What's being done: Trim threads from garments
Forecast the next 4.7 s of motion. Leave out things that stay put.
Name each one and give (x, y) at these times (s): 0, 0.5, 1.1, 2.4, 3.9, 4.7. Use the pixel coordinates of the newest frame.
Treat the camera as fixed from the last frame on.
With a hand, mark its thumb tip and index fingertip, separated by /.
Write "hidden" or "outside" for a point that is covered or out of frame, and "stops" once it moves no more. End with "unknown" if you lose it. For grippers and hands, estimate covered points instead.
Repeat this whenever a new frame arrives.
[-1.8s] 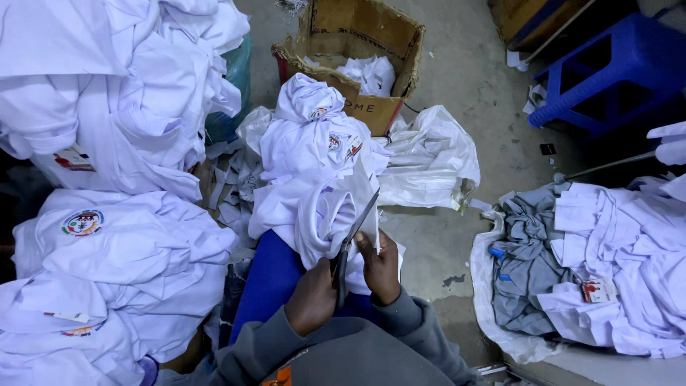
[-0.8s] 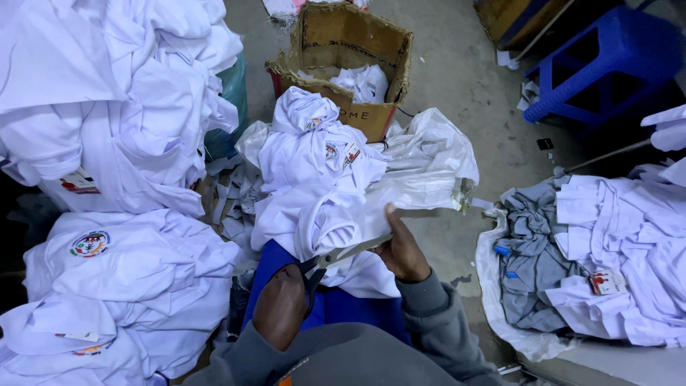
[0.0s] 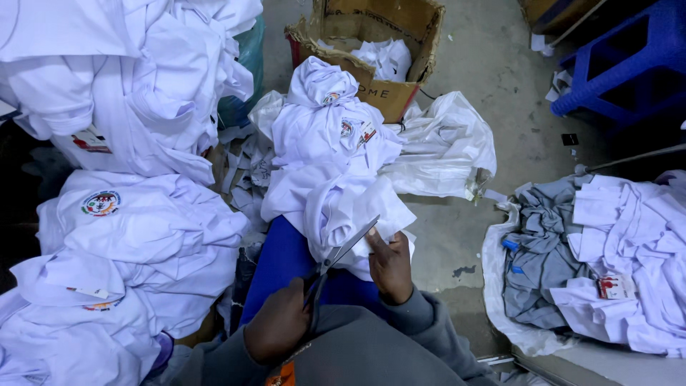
black-handled scissors: (326, 265) (315, 267) (305, 269) (348, 255) (345, 269) (327, 261)
white embroidery backing scrap: (384, 212) (362, 237) (361, 230) (391, 227) (401, 231) (389, 245)
left hand: (309, 304)/(305, 303) (304, 304)/(300, 312) (275, 297)/(271, 290) (332, 289)/(330, 293) (323, 305)/(315, 305) (291, 291)/(290, 281)
right hand: (370, 234)/(365, 223) (343, 254)/(342, 246) (365, 226)/(354, 224) (392, 234)/(379, 211) (389, 246)/(383, 231) (396, 238)/(376, 227)

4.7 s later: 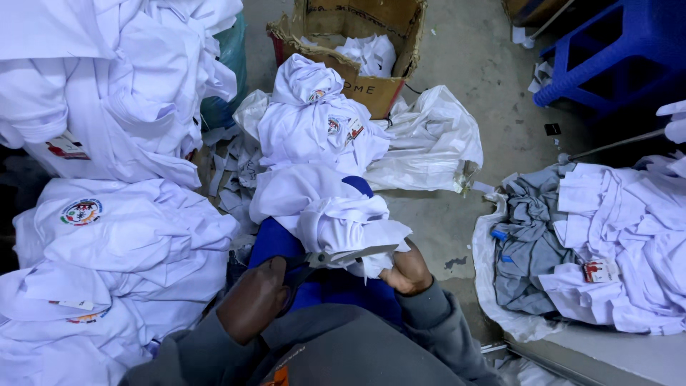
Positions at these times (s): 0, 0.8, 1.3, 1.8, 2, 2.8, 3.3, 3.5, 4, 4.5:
black-handled scissors: (319, 259) (326, 277) (318, 269) (304, 268) (293, 263) (351, 40) (246, 93) (233, 146) (165, 172) (301, 228)
white shirt with logo and tag: (322, 212) (322, 214) (315, 216) (311, 217) (312, 221) (413, 93) (300, 148) stops
white shirt with round logo: (134, 227) (134, 227) (134, 227) (134, 227) (134, 227) (134, 227) (134, 227) (134, 227) (134, 227) (309, 185)
white embroidery backing scrap: (381, 241) (388, 244) (359, 253) (321, 272) (309, 280) (441, 160) (402, 77) (385, 17) (431, 48) (431, 48)
left hand: (284, 292)/(283, 281) (304, 314)/(304, 311) (294, 313)/(293, 314) (287, 312)/(288, 321) (289, 303)/(290, 313) (395, 101)/(386, 86) (264, 113)/(256, 118) (250, 171)/(243, 171) (172, 199)/(147, 191) (324, 241)/(306, 228)
right hand: (387, 234)/(366, 223) (373, 247)/(369, 221) (352, 256)/(351, 232) (324, 271)/(333, 262) (319, 292)/(305, 263) (425, 177)/(427, 178) (405, 84)/(403, 88) (415, 26)/(399, 27) (405, 137)/(384, 145) (369, 185)/(351, 184)

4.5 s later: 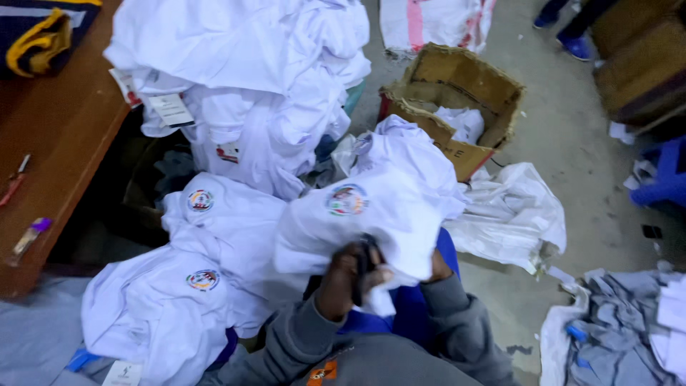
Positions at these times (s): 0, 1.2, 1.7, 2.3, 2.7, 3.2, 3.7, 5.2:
black-handled scissors: (364, 263) (415, 237) (408, 242) (358, 209) (384, 244) (341, 235) (324, 212) (384, 281)
white shirt with round logo: (359, 227) (358, 266) (373, 265) (382, 273) (374, 258) (381, 259) (376, 259) (365, 256)
left hand: (386, 275)/(369, 263) (424, 277)/(415, 263) (424, 284)/(413, 272) (358, 238)/(347, 229) (385, 264)/(381, 261) (370, 252)/(357, 248) (356, 252)/(343, 242) (386, 324)/(387, 330)
right hand: (421, 225)/(401, 225) (393, 277)/(381, 270) (386, 278)/(379, 270) (448, 231)/(434, 233) (465, 225)/(454, 228) (440, 242)/(441, 237) (481, 261)/(477, 251) (410, 235)/(422, 206)

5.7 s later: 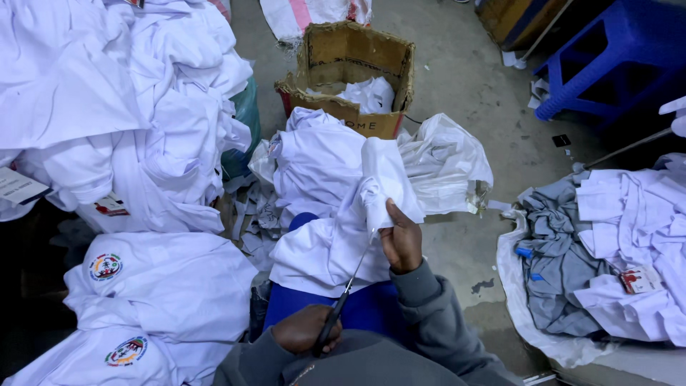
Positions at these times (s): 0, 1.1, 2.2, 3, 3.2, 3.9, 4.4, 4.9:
black-handled scissors: (346, 292) (351, 252) (329, 258) (347, 272) (349, 270) (336, 267) (343, 292) (355, 275)
white embroidery backing sheet: (386, 182) (369, 195) (372, 207) (390, 213) (385, 217) (402, 226) (424, 229) (404, 243)
left hand: (339, 334)/(331, 347) (355, 293)/(352, 293) (300, 277)/(292, 274) (339, 320)/(336, 314) (344, 318)/(339, 317) (303, 289)/(302, 287) (327, 329)/(329, 319) (343, 323)/(343, 309)
right hand: (389, 201)/(389, 192) (374, 249)/(368, 234) (397, 220)/(372, 205) (385, 232)/(383, 209) (381, 249)/(378, 232) (406, 221)/(383, 210) (410, 235)/(411, 207) (389, 257)/(392, 223)

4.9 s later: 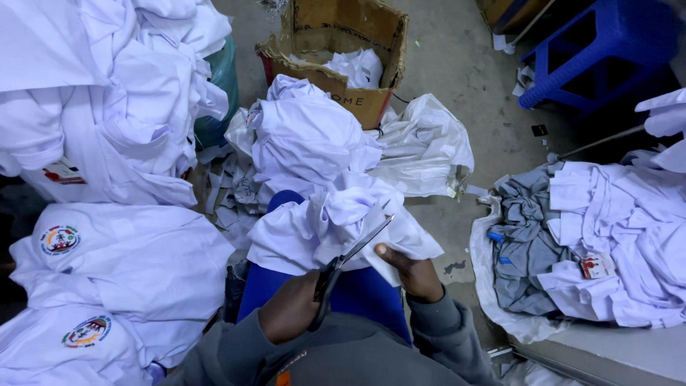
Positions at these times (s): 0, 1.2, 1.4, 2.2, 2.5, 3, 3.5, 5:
black-handled scissors: (341, 261) (336, 186) (330, 195) (261, 174) (313, 200) (317, 202) (314, 178) (369, 186)
white shirt with round logo: (322, 225) (341, 219) (341, 219) (336, 228) (325, 240) (326, 233) (328, 233) (316, 226)
white embroidery backing sheet: (405, 238) (382, 116) (365, 61) (359, 71) stops
left hand: (327, 309)/(327, 295) (324, 215)/(327, 206) (332, 225)/(327, 216) (309, 208)/(295, 200) (335, 237)/(320, 221) (332, 230)/(318, 221) (341, 216)/(327, 205) (368, 225)/(362, 215)
right hand: (380, 245)/(383, 209) (378, 114)/(370, 108) (400, 47)/(373, 57) (351, 217)/(346, 202) (353, 227)/(341, 215) (361, 218)/(348, 208) (356, 203)/(357, 193) (371, 213)/(364, 221)

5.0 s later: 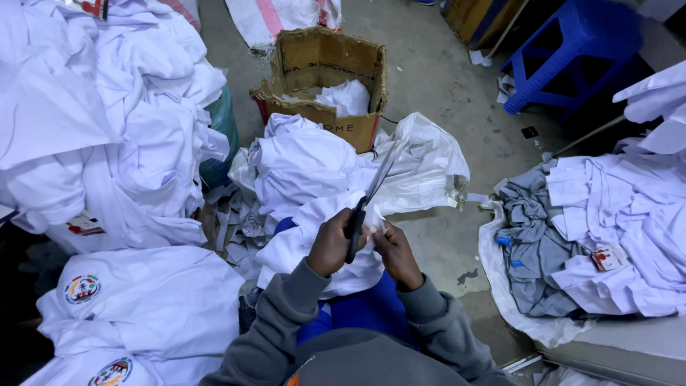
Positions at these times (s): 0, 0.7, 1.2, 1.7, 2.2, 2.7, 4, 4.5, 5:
black-handled scissors: (366, 199) (337, 289) (342, 264) (339, 269) (327, 271) (332, 283) (312, 227) (272, 178) (269, 202)
white shirt with round logo: (322, 247) (325, 245) (324, 241) (323, 243) (325, 243) (324, 243) (328, 239) (337, 214) (345, 191)
small white backing offcut: (374, 222) (398, 209) (383, 219) (384, 232) (378, 246) (388, 250) hidden hidden hidden
left hand: (369, 237)/(362, 228) (325, 323)/(327, 318) (332, 304)/(328, 302) (323, 297)/(319, 301) (300, 300)/(299, 291) (317, 316)/(321, 311) (326, 251)/(322, 250) (305, 202)/(300, 198) (284, 205)/(281, 207)
right hand: (371, 225)/(366, 233) (391, 219)/(390, 223) (373, 235)/(365, 226) (374, 246)/(370, 243) (375, 241)/(367, 238) (365, 262)/(360, 258) (354, 161)/(348, 155) (351, 157)/(315, 150) (323, 162)/(330, 161)

